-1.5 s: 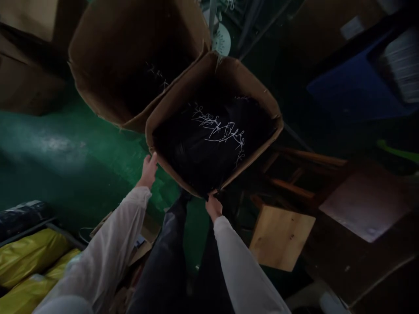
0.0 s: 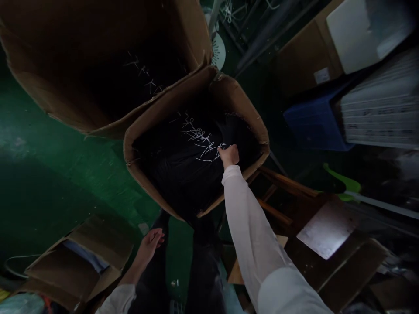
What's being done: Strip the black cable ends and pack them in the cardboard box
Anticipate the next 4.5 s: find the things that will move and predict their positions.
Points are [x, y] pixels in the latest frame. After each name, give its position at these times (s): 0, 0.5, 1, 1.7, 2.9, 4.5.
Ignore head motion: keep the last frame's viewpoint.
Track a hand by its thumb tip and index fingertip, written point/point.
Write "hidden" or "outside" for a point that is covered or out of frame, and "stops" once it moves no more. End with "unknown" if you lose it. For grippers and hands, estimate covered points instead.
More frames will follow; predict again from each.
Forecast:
tall cardboard box with cable bundles: [111, 61] [111, 61] [111, 61] [111, 61] [69, 9] [126, 26]
tied bundle of black cables: [232, 144] [239, 148] [252, 157] [231, 197] hidden hidden
left hand: [163, 231]/[162, 230] [142, 222]/[143, 219] [219, 212]/[218, 175] [178, 313]/[199, 261] [90, 92]/[85, 93] [242, 197]/[246, 179]

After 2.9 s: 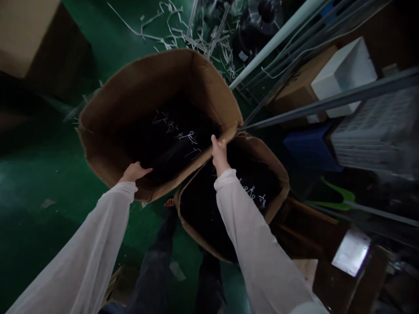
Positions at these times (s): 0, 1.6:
tall cardboard box with cable bundles: [160, 124] [225, 151]
left hand: [156, 168]/[146, 166] [312, 258]/[300, 233]
right hand: [211, 136]/[217, 135] [311, 226]/[316, 222]

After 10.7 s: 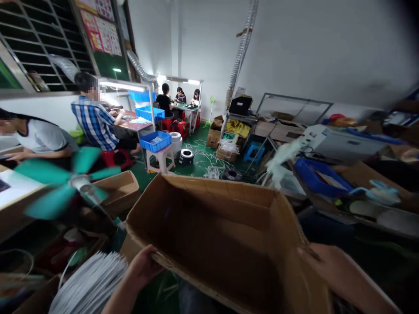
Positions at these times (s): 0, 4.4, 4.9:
empty cardboard box: [219, 240] [201, 122] [201, 122]
cardboard box of loose black cables: hidden [217, 128] [212, 136]
left hand: [160, 250]/[160, 251] [211, 130]/[210, 131] [206, 134]/[206, 135]

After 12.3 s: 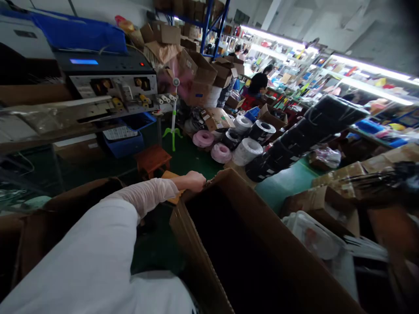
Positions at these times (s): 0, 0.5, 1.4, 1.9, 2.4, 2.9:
cardboard box of loose black cables: [252, 253] [257, 175] [222, 155] [206, 150] [201, 149] [198, 148]
left hand: [199, 190]/[198, 188] [223, 152]/[221, 153] [202, 131]/[199, 133] [193, 129]/[190, 131] [188, 131]/[185, 133] [191, 135]/[191, 136]

